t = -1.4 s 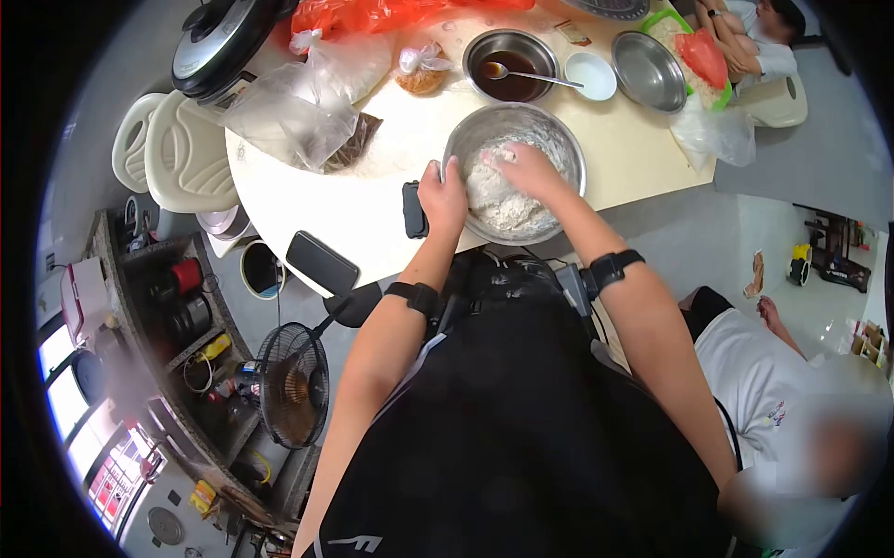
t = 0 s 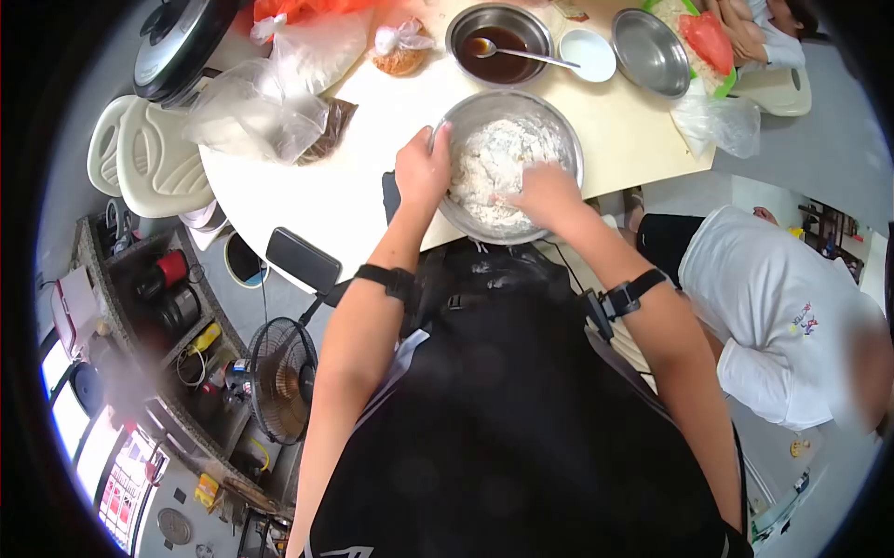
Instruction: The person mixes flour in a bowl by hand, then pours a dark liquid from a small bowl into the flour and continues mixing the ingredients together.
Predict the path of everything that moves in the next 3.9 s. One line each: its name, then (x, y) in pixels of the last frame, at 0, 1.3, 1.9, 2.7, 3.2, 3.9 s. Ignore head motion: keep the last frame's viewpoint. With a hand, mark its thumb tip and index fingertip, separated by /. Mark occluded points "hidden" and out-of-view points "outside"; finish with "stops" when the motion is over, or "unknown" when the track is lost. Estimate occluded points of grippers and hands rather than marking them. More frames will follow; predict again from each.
white flour dough: (497, 172) (489, 146) (498, 167) (493, 173) stops
right hand: (493, 203)/(532, 182) (490, 120)/(502, 106) (465, 177)/(472, 157) (483, 148)/(506, 145) (462, 176)/(466, 156) (480, 185)/(489, 177)

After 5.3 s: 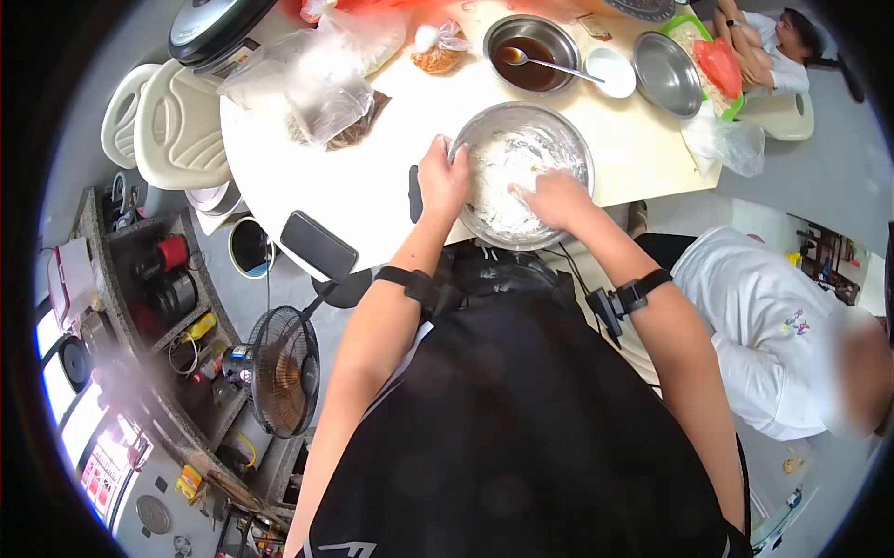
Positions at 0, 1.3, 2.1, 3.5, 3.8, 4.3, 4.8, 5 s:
left hand: (464, 147)/(452, 155) (465, 137)/(457, 154) (457, 134)/(443, 145) (459, 138)/(448, 157) (452, 151)/(446, 160) (450, 134)/(439, 154) (444, 144)/(441, 167) (446, 144)/(442, 169)
right hand: (511, 194)/(540, 195) (492, 178)/(503, 166) (506, 171)/(521, 163) (475, 175)/(488, 152) (477, 168)/(484, 147) (520, 176)/(524, 172) (508, 150)/(507, 154) (495, 165)/(498, 161)

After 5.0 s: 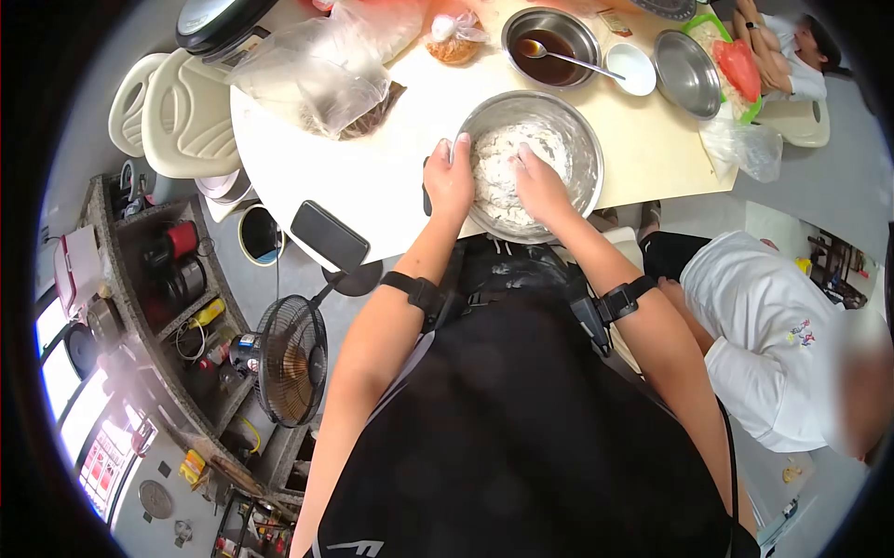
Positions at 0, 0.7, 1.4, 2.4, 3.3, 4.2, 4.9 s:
large steel mixing bowl: (528, 166) (518, 163) (516, 164) (518, 163) (518, 165) (519, 165) (498, 157)
white flour dough: (513, 176) (507, 178) (512, 172) (512, 170) (508, 172) (510, 170) (493, 170)
left hand: (462, 137)/(458, 162) (458, 170)/(456, 177) (458, 175)/(458, 187) (457, 175)/(459, 189) (455, 172)/(457, 188) (448, 158)/(456, 179) (441, 174)/(423, 191)
right hand: (512, 160)/(515, 156) (504, 158)/(502, 136) (533, 176)/(526, 149) (556, 211)/(545, 208) (512, 146)/(523, 150) (479, 176)/(479, 162) (488, 172)/(497, 147)

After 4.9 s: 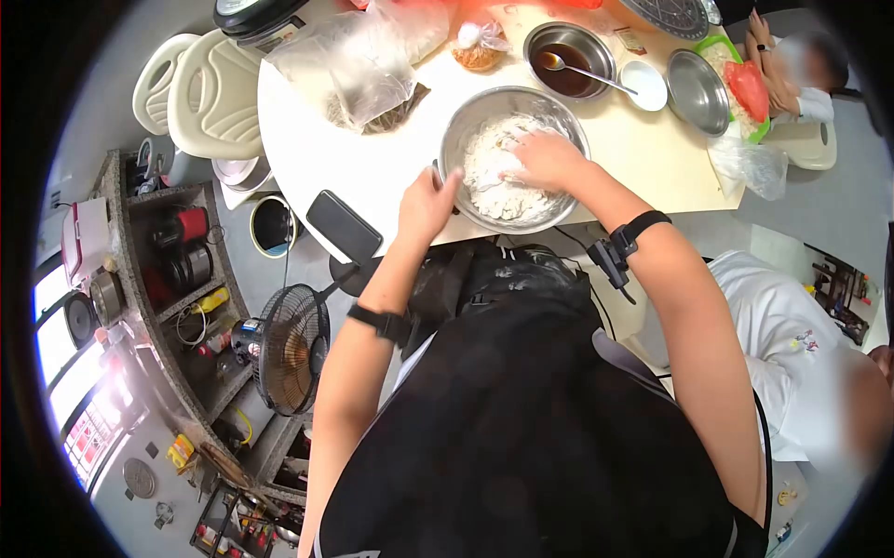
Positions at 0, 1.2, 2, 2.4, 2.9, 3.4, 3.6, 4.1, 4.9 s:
large steel mixing bowl: (514, 159) (534, 172) (530, 179) (532, 179) (538, 177) (535, 174) (535, 170) (529, 171) (536, 169)
white flour dough: (508, 172) (520, 178) (525, 187) (523, 188) (522, 187) stops
left hand: (458, 171)/(440, 187) (476, 176)/(485, 186) (479, 183)/(460, 197) (472, 148)/(460, 168) (475, 145)/(465, 169) (483, 144)/(473, 166) (482, 148)/(474, 170) (473, 152)/(455, 168) (476, 141)/(468, 164)
right hand: (503, 173)/(513, 150) (514, 190)/(516, 172) (519, 169)/(526, 153) (524, 156)/(547, 171) (515, 142)/(518, 153) (506, 164)/(510, 156) (501, 159)/(502, 149) (524, 167)/(526, 155) (518, 139)/(517, 157)

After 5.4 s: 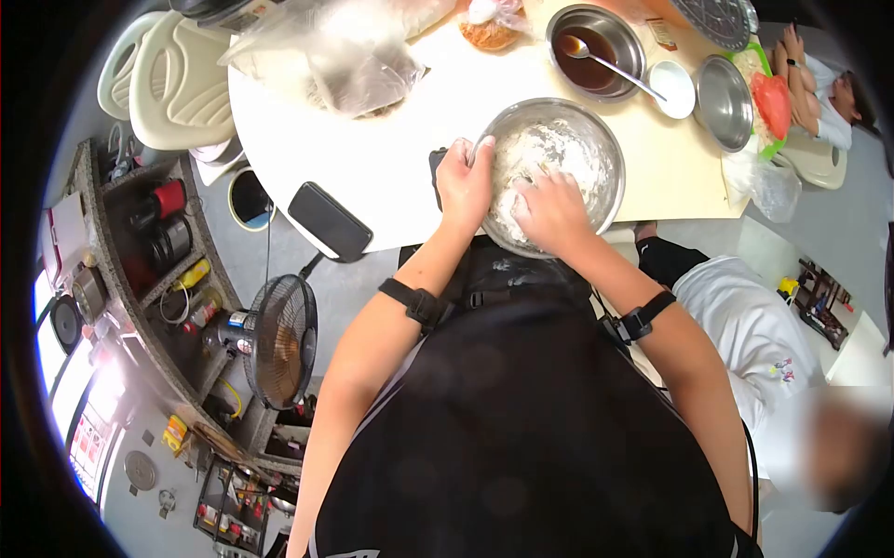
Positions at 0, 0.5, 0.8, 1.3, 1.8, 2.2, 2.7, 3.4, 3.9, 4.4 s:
white flour dough: (534, 183) (537, 178) (534, 172) (536, 174) (533, 166) (531, 167) (527, 163) (533, 164) stops
left hand: (489, 143)/(474, 169) (490, 141)/(476, 161) (478, 160)/(473, 165) (476, 141)/(465, 155) (480, 129)/(472, 148) (477, 134)/(470, 152) (478, 134)/(470, 151) (476, 136)/(467, 157) (484, 115)/(459, 111) (554, 42)/(549, 42)
right hand: (517, 198)/(520, 185) (503, 162)/(508, 156) (543, 158)/(549, 147) (506, 204)/(510, 175) (502, 169)/(505, 155) (537, 183)/(557, 155) (575, 179)/(566, 165) (517, 152)/(549, 144) (511, 147)/(539, 132) (551, 164)/(565, 149)

